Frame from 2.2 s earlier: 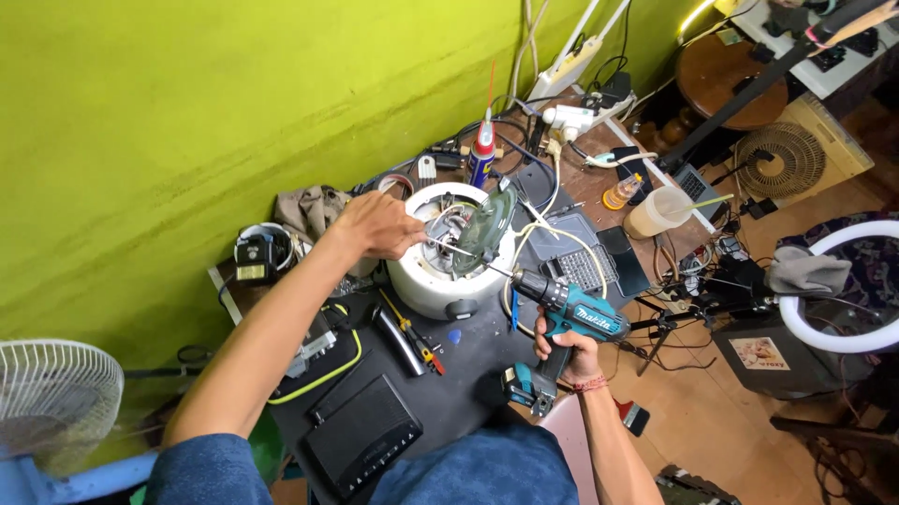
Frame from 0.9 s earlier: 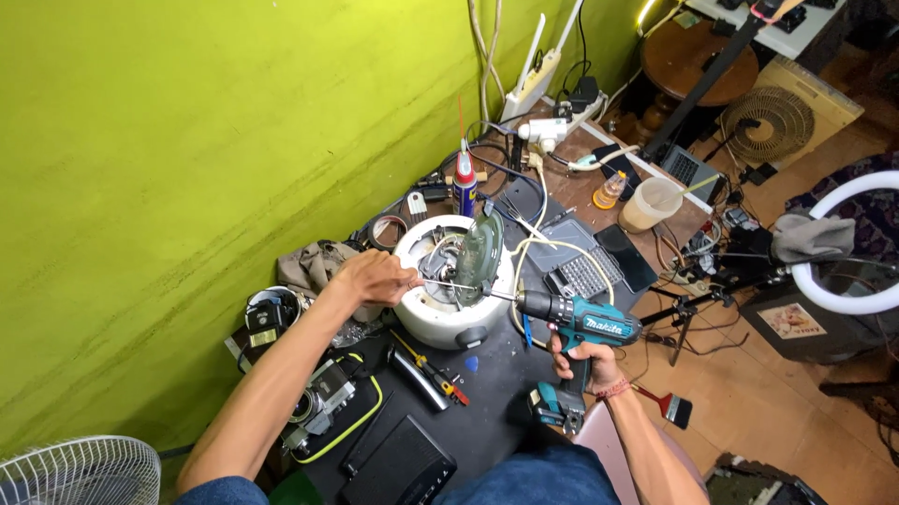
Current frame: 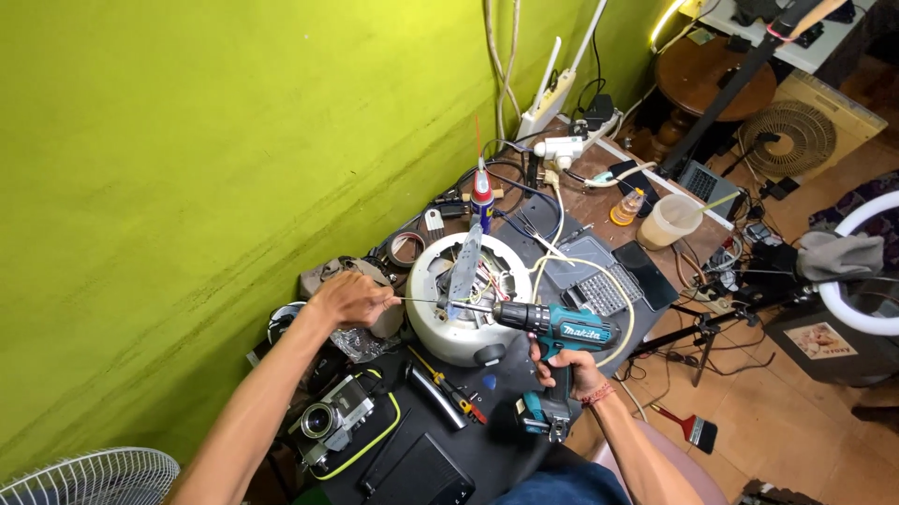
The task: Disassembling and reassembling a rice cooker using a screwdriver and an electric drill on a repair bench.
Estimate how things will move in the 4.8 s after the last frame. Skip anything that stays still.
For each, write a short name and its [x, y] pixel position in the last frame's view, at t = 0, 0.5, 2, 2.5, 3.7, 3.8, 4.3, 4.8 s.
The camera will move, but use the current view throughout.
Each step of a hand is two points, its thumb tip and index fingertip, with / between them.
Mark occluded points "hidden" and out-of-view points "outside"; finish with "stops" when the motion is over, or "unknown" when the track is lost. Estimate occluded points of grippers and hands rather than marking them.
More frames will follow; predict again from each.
teal Makita cordless drill: [565, 337] [578, 334] [573, 305] stops
thin screwdriver with yellow handle: [407, 299] [417, 294] [419, 280] stops
left hand: [391, 303]/[372, 309] [410, 299]/[383, 304] [407, 282]/[395, 289] stops
right hand: [554, 363]/[532, 345] [562, 360]/[546, 352] [565, 329]/[541, 319] stops

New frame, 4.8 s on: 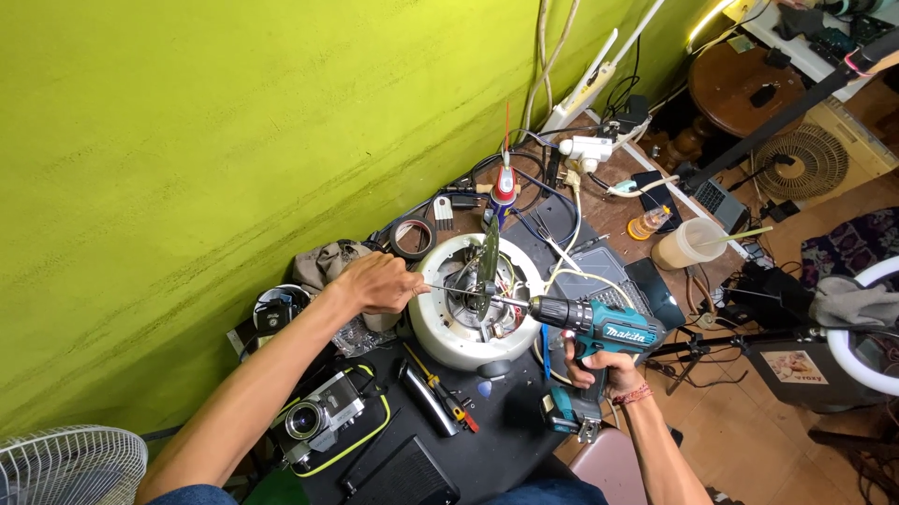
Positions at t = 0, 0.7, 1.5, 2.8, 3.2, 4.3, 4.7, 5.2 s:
teal Makita cordless drill: [604, 337] [603, 337] [605, 338] [597, 338] [595, 345] [553, 358] [564, 350] [546, 378]
thin screwdriver with yellow handle: [433, 286] [433, 289] [432, 290] [432, 292] [410, 301] [407, 328] [427, 342] [427, 353]
round slotted metal base plate: [487, 265] [487, 266] [487, 267] [469, 271] [454, 269] [460, 271] [463, 275] [445, 283]
left hand: [420, 288]/[403, 290] [420, 292]/[405, 292] [420, 294]/[406, 293] [422, 300]/[397, 307] [396, 308]/[379, 313] [402, 343]/[389, 349] [419, 359]/[406, 368] [424, 368]/[422, 386]
right hand: [590, 362]/[564, 349] [590, 363]/[568, 351] [591, 363]/[569, 353] [587, 367]/[559, 351] [582, 370]/[555, 356] [505, 377]/[500, 308] [523, 373]/[508, 311] [525, 405]/[532, 351]

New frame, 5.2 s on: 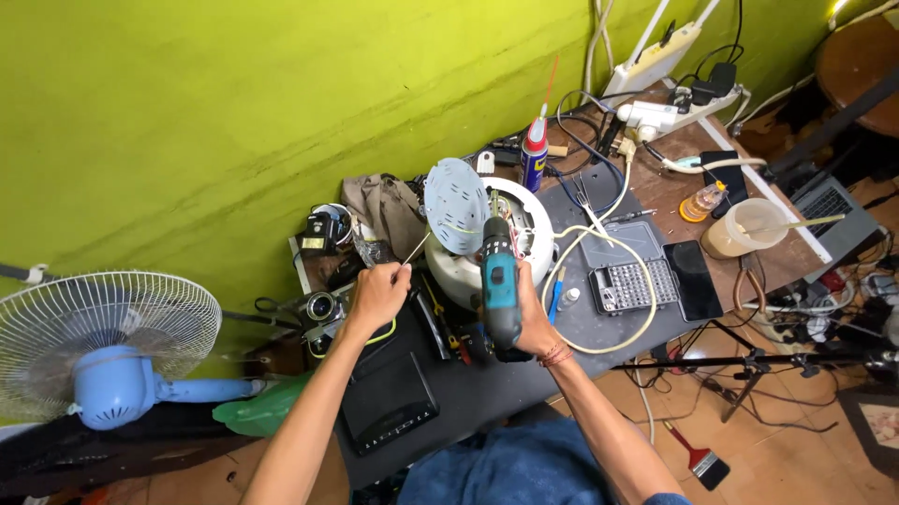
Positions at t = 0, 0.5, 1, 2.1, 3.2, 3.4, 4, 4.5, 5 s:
teal Makita cordless drill: [499, 288] [449, 363] [435, 370] [432, 366] [409, 370] stops
thin screwdriver with yellow handle: [412, 257] [417, 266] [403, 327] [409, 322] [389, 385] stops
left hand: [410, 272]/[408, 290] [410, 282]/[423, 290] [398, 346]/[408, 345] [405, 354]/[408, 343] [510, 309]/[470, 291] [505, 305]/[476, 296] [494, 319]/[489, 284] [486, 313]/[481, 278] [493, 324]/[486, 285]
right hand: [480, 312]/[500, 269] [435, 394]/[449, 339] [447, 397]/[430, 353] [438, 382]/[429, 346] [493, 260]/[487, 258] [496, 259]/[497, 262] [501, 316]/[490, 290] [496, 311]/[482, 283] [503, 318]/[487, 293]

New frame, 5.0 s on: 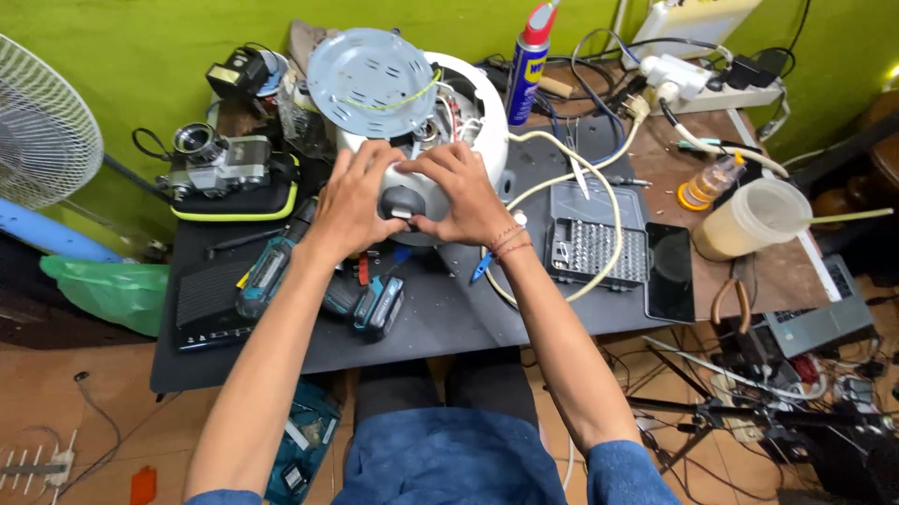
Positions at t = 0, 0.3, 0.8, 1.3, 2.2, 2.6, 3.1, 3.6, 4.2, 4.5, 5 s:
white rice cooker body: [424, 147] [427, 146] [447, 128] [463, 127] [493, 123] [485, 119] [478, 120] [473, 115] [458, 118] [464, 121] [466, 120]
left hand: [400, 227]/[403, 161] [402, 224]/[403, 159] [446, 211]/[437, 144] [480, 195]/[473, 146] [485, 167]/[479, 152] [486, 166]/[479, 151] [483, 171]/[477, 157] [482, 177]/[482, 154] stops
right hand: [415, 222]/[400, 170] [419, 220]/[402, 167] [455, 201]/[435, 154] [568, 159]/[574, 134] [655, 215]/[656, 211] [656, 209]/[654, 208] [666, 200]/[666, 201] [666, 198]/[672, 203] [670, 196]/[668, 202] [673, 185]/[675, 180] [647, 209]/[651, 207]

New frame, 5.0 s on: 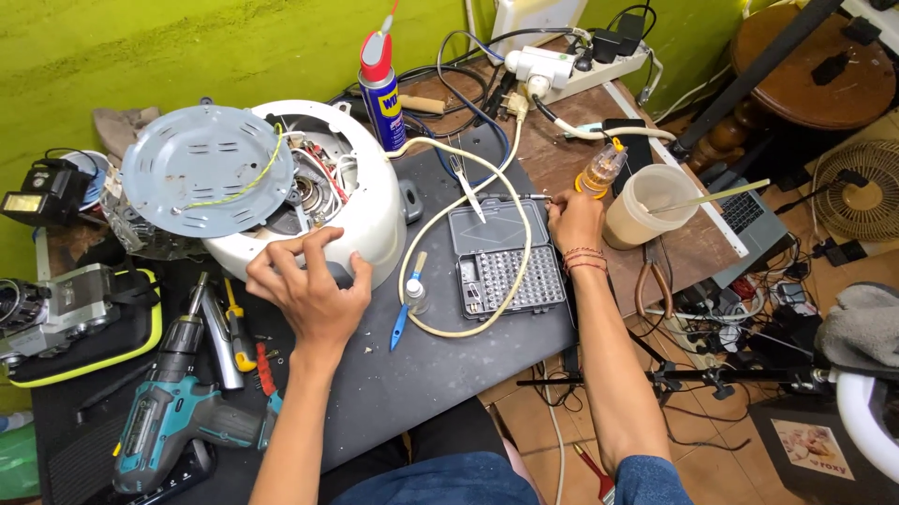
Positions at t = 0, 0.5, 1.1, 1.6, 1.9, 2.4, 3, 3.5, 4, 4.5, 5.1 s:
white rice cooker body: [309, 199] [310, 201] [297, 216] [283, 229] [281, 235] [280, 255] [290, 258] [293, 237] [287, 239] [293, 231] [293, 244]
round slotted metal base plate: [208, 170] [208, 170] [208, 170] [208, 170] [208, 170] [208, 170] [208, 170] [208, 170] [208, 170] [208, 170] [184, 167]
tiny metal screw: hidden hidden [546, 179] [361, 280] [351, 311] [340, 332] [340, 332] [347, 326] [346, 332] [348, 314] hidden
left hand: [347, 260]/[337, 238] [346, 262]/[334, 239] [304, 287]/[302, 256] [311, 323]/[279, 296] [325, 306]/[278, 289] [278, 308]/[261, 282] [279, 309]/[297, 277] [308, 302]/[305, 269] [328, 303]/[285, 257] [330, 291]/[295, 230] [321, 290]/[283, 203]
right hand: [551, 206]/[555, 202] [549, 200]/[552, 199] [545, 182]/[549, 175] [367, 287]/[364, 278] [355, 315]/[355, 308] [345, 335]/[347, 337] [342, 333]/[347, 336] [350, 331]/[352, 327] [351, 333]/[353, 329] [354, 317]/[344, 318] [339, 324]/[332, 321]

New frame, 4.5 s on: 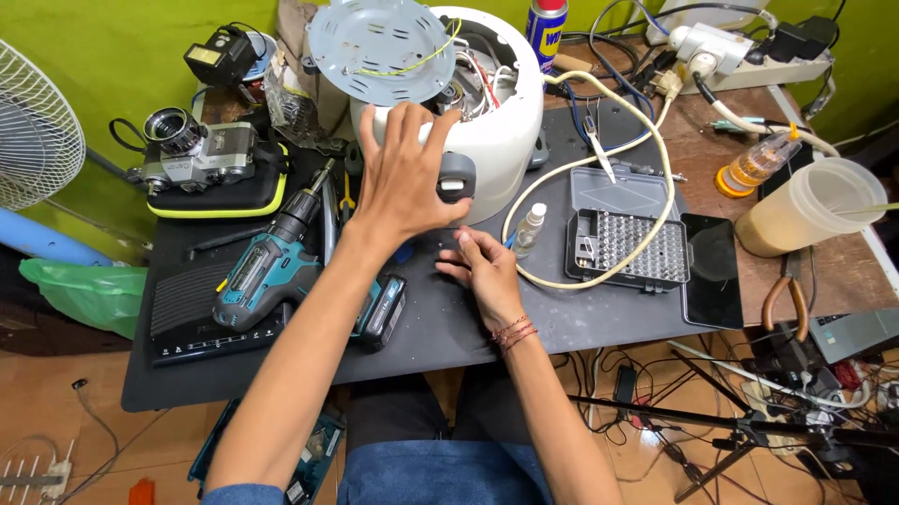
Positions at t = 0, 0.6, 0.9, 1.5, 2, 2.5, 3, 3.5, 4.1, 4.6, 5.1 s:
white rice cooker body: [449, 119] [448, 130] [450, 119] [445, 100] [442, 88] [444, 102] [441, 144] [438, 153] [450, 145] [481, 161] [481, 140]
round slotted metal base plate: [381, 50] [372, 27] [296, 22] [288, 43] [279, 69] stops
left hand: [458, 197]/[456, 115] [465, 179]/[459, 80] [474, 113]/[441, 18] [447, 24]/outside [408, 104]/[460, 39] [402, 63]/[442, 4] [406, 18]/[447, 4] [397, 25]/[434, 28] [422, 20]/[450, 30] [437, 64]/[465, 73] [397, 74]/[444, 36]
right hand: [466, 236]/[453, 237] [458, 231]/[449, 229] [483, 220]/[471, 214] [474, 133]/[460, 126] [468, 85]/[450, 84] [482, 84]/[464, 86] [492, 35]/[471, 39] [477, 47]/[461, 53] [484, 133]/[487, 138] [509, 121]/[506, 123] [475, 138]/[465, 130]

